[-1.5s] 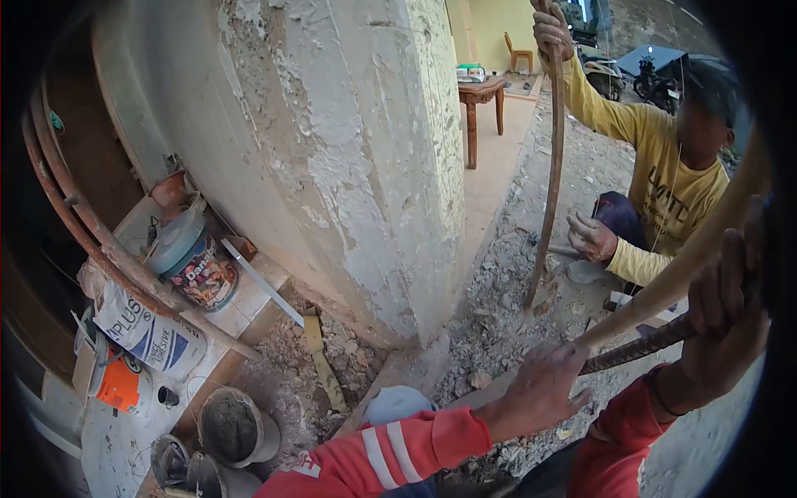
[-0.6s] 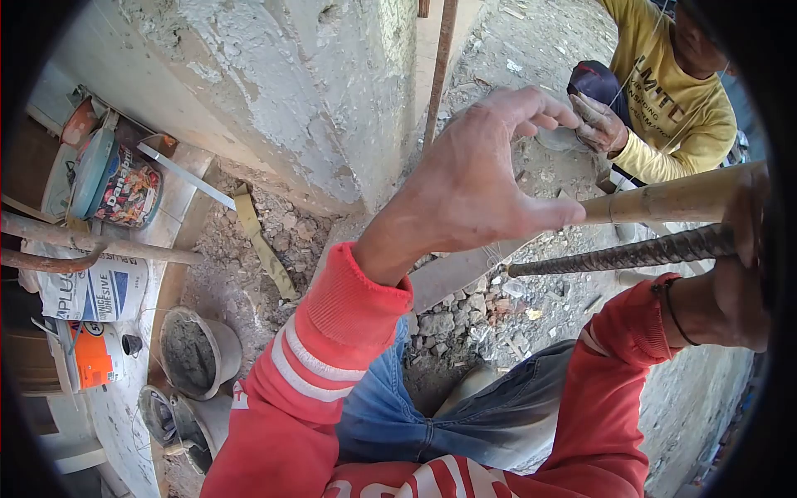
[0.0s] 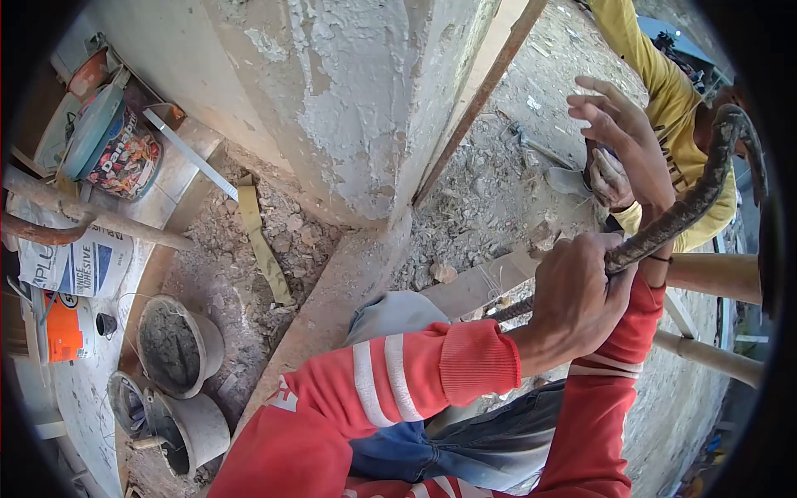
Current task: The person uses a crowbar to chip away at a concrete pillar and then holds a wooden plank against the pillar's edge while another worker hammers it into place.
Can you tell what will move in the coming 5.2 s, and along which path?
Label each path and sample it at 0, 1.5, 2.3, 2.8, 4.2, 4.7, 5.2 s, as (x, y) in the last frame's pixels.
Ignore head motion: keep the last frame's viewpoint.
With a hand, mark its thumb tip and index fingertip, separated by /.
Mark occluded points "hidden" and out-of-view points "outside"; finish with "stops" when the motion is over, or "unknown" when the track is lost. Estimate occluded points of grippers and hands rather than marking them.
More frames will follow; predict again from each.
hooked rebar crowbar: (629, 253) (511, 232) (415, 226) (360, 230) (442, 227) (421, 233) (423, 240)
long wooden plank: (486, 90) hidden (480, 23) (476, 63) outside (487, 35) (487, 35)
left hand: (631, 248)/(611, 265) (542, 233)/(528, 270) (453, 198)/(460, 250) (385, 180)/(400, 245) (471, 209)/(460, 242) (447, 206)/(444, 234) (438, 206)/(437, 246)
right hand: (590, 110)/(578, 86) (527, 17)/outside (501, 15)/outside (498, 28)/outside (484, 54)/(525, 13) (627, 33)/(615, 38) (511, 74)/(509, 71)

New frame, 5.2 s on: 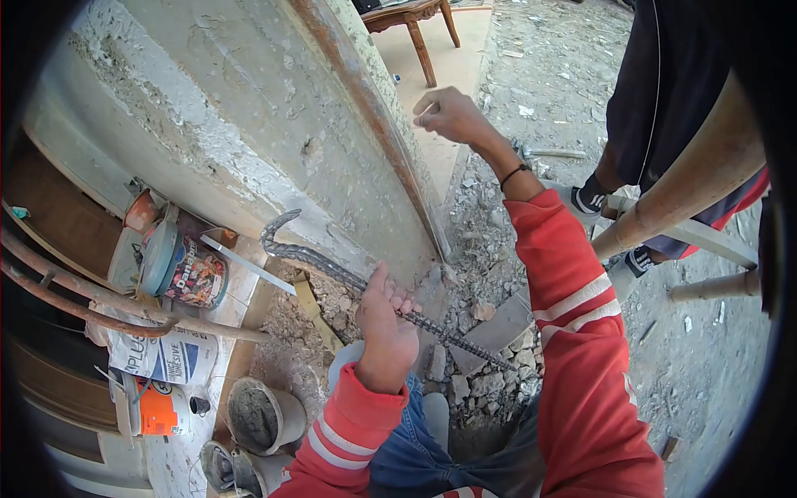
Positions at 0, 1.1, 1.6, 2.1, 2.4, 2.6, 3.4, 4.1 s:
hooked rebar crowbar: (371, 290) (380, 286) (384, 284) stops
long wooden plank: (374, 112) (381, 130) (377, 125) (378, 125) (378, 126) (379, 126) (375, 119) (376, 120)
left hand: (379, 261)/(382, 292) (393, 260)/(394, 291) (396, 256)/(399, 287) (399, 256)/(401, 283) (399, 255)/(402, 280) (400, 254)/(406, 271) (400, 255)/(401, 284) (403, 257)/(403, 277)
right hand: (417, 120)/(420, 116) (404, 200)/(425, 179) (406, 197)/(430, 184) (406, 197)/(420, 182) (409, 199)/(420, 182) (409, 199)/(419, 181) (413, 194)/(420, 181) (410, 192)/(423, 181)

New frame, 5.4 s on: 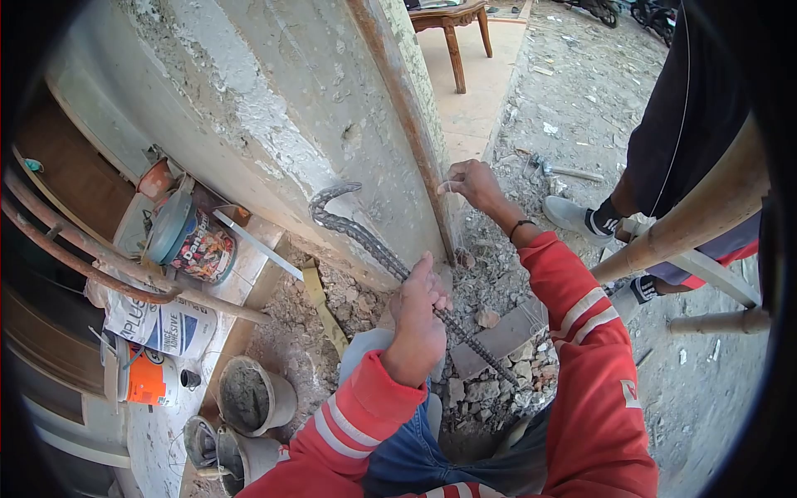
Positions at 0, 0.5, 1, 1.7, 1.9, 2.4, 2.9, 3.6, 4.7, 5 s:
long wooden plank: (407, 110) (404, 97) (398, 72) (402, 83) (403, 88) (395, 77) (395, 74) (392, 67) (415, 131) (413, 130)
left hand: (427, 252)/(423, 277) (428, 255)/(426, 280) (426, 257)/(424, 283) (422, 258)/(420, 284) (423, 258)/(420, 286) (424, 256)/(421, 281) (424, 257)/(422, 282) (423, 259)/(419, 283) (412, 256)/(408, 287) (415, 256)/(409, 287)
right hand: (441, 191)/(451, 186) (439, 191)/(448, 156) (439, 187)/(437, 125) (445, 185)/(434, 132) stops

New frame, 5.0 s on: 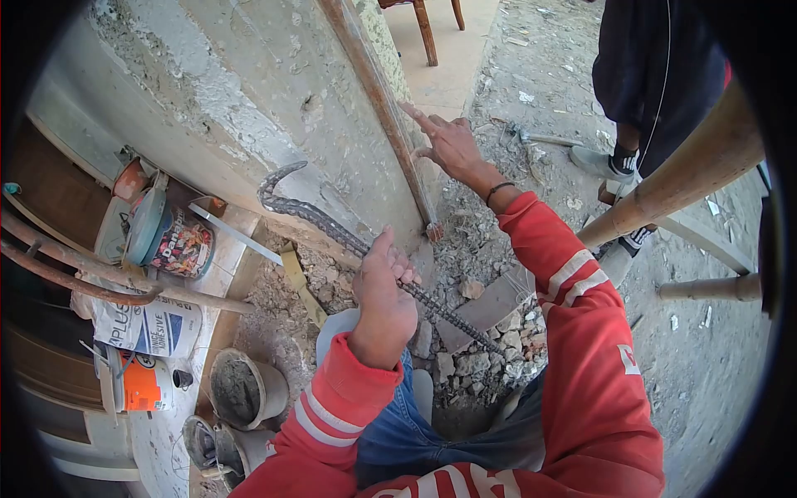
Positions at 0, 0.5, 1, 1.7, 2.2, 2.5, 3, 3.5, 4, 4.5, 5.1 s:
hooked rebar crowbar: (370, 254) (374, 253) (335, 254) (242, 287) (278, 254) (261, 249) stops
long wooden plank: (380, 100) (381, 102) (391, 127) (399, 146) (391, 118) (385, 102) (381, 96) (383, 86) (385, 92) (374, 78) (371, 67)
left hand: (387, 226)/(382, 260) (389, 225)/(384, 260) (258, 202)/(270, 254) (239, 257)/(249, 278) (298, 241)/(295, 256) (247, 257)/(248, 243) (256, 242)/(262, 215) (521, 158)/(515, 145) (558, 189)/(556, 186) (256, 99)/(220, 86) (312, 123)/(207, 112)

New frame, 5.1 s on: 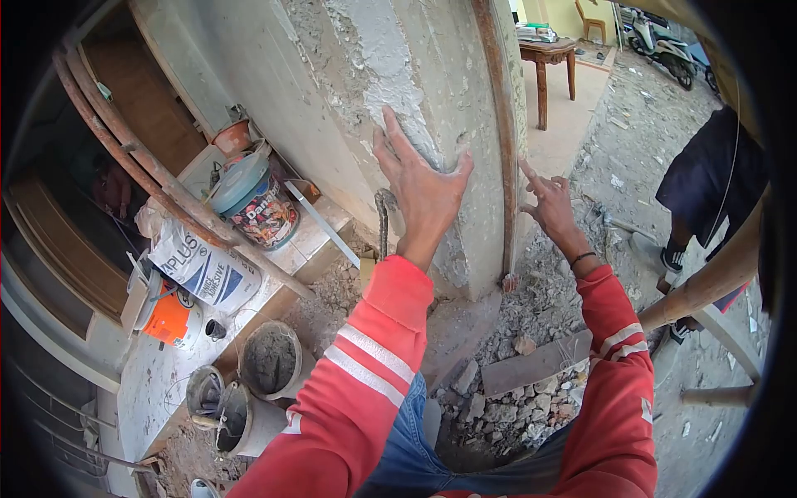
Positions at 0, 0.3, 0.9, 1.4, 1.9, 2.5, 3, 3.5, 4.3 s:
long wooden plank: (506, 122) (507, 123) (507, 124) (505, 126) (501, 110) (503, 122) (506, 145) (508, 168) (505, 141)
left hand: (465, 155)/(382, 110) (462, 156)/(380, 114) (461, 156)/(381, 112) (463, 157)/(385, 109) (454, 110)/(383, 52) (479, 56)/(520, 23) (477, 65)/(499, 32) (480, 66)/(478, 50) (421, 28)/outside

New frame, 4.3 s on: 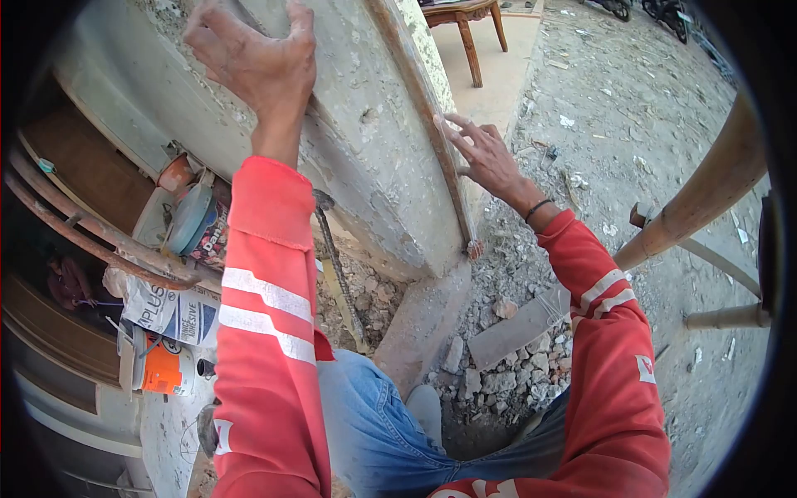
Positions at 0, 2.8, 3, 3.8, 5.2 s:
long wooden plank: (425, 106) hidden (441, 156) (419, 88) (425, 107)

